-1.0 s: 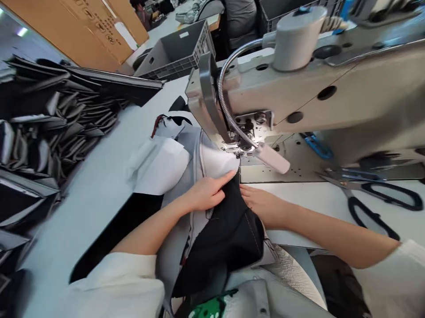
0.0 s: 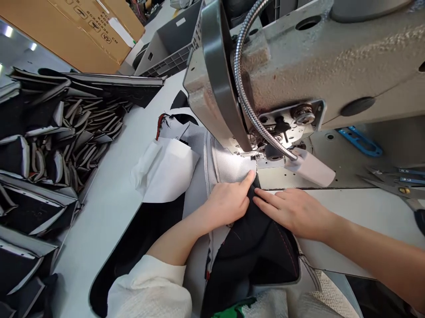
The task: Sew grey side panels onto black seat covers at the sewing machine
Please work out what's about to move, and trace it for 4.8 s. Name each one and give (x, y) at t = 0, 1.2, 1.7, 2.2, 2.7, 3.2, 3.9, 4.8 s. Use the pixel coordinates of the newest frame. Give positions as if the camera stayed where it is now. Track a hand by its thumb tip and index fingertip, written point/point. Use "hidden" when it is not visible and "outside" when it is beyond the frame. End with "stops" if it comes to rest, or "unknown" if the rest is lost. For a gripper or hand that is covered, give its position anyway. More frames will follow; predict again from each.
black and grey seat cover with orange stripe: (199, 208) hidden (251, 171) (203, 186) (192, 215) (190, 206) (188, 188) (203, 158)

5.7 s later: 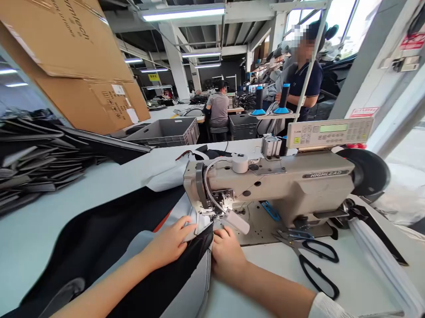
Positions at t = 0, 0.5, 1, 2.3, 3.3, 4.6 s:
black and grey seat cover with orange stripe: (143, 247) (135, 258) (145, 264) (135, 254) (127, 251) (157, 251)
left hand: (179, 240)/(196, 229) (178, 244)/(193, 236) (185, 238)/(194, 235) (199, 241)/(198, 250) (190, 228)/(198, 234) (211, 225)/(211, 227)
right hand: (210, 259)/(203, 248) (217, 247)/(216, 250) (211, 272)/(205, 255) (215, 256)/(204, 244) (213, 236)/(205, 235) (220, 251)/(210, 231)

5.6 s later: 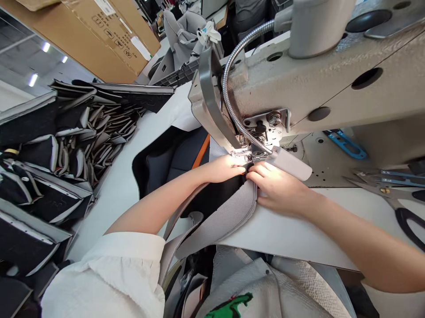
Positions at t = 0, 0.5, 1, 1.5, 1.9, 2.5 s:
black and grey seat cover with orange stripe: (193, 181) (187, 180) (189, 175) (191, 178) (190, 170) (192, 175)
left hand: (243, 171)/(246, 175) (239, 171)/(239, 172) (241, 185)/(244, 175) (243, 177)/(245, 179) (232, 171)/(237, 170) (241, 182)/(248, 174)
right hand: (260, 191)/(251, 182) (231, 197)/(230, 198) (242, 205)/(236, 204) (245, 203)/(240, 199) (238, 217)/(233, 199) (239, 203)/(231, 196)

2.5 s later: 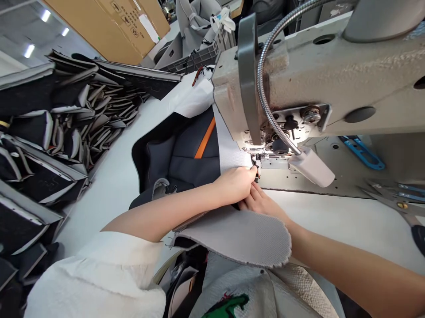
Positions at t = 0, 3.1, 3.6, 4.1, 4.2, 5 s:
black and grey seat cover with orange stripe: (196, 168) (192, 162) (157, 190) (149, 216) (178, 194) (190, 174)
left hand: (247, 180)/(255, 173) (255, 181)/(259, 172) (193, 234)/(198, 231) outside outside (239, 191)/(246, 190)

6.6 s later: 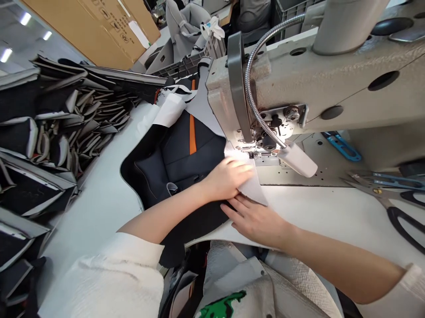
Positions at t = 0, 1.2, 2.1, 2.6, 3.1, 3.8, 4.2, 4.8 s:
black and grey seat cover with orange stripe: (189, 163) (189, 156) (189, 149) (188, 138) (186, 136) (184, 137) (157, 179) (161, 175)
left hand: (243, 181)/(254, 174) (239, 171)/(249, 170) (244, 169)/(247, 171) (246, 151)/(246, 155) (245, 151)/(245, 156) (228, 142)/(225, 135) (173, 194)/(174, 201) (197, 151)/(200, 164)
right hand: (238, 216)/(225, 204) (236, 219)/(234, 197) (255, 186)/(251, 175) (255, 184)/(250, 175) (255, 183)/(250, 176) (259, 185)/(253, 179) (260, 190)/(253, 183) (259, 191)/(252, 186)

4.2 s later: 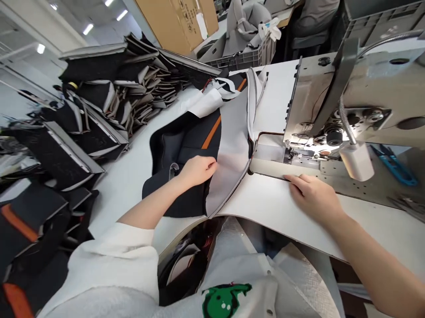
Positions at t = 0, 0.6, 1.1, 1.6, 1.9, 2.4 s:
black and grey seat cover with orange stripe: (206, 150) (208, 149) (217, 181) (215, 175) (216, 172) (222, 181)
left hand: (215, 166)/(213, 173) (242, 136)/(240, 149) (265, 182)/(267, 202) (265, 157)/(263, 162) (263, 158)/(271, 155) (281, 159)/(284, 159)
right hand: (293, 184)/(285, 178) (292, 186)/(284, 180) (273, 173)/(268, 170) (274, 175)/(268, 175) (273, 173)/(269, 175) (284, 182)/(282, 175)

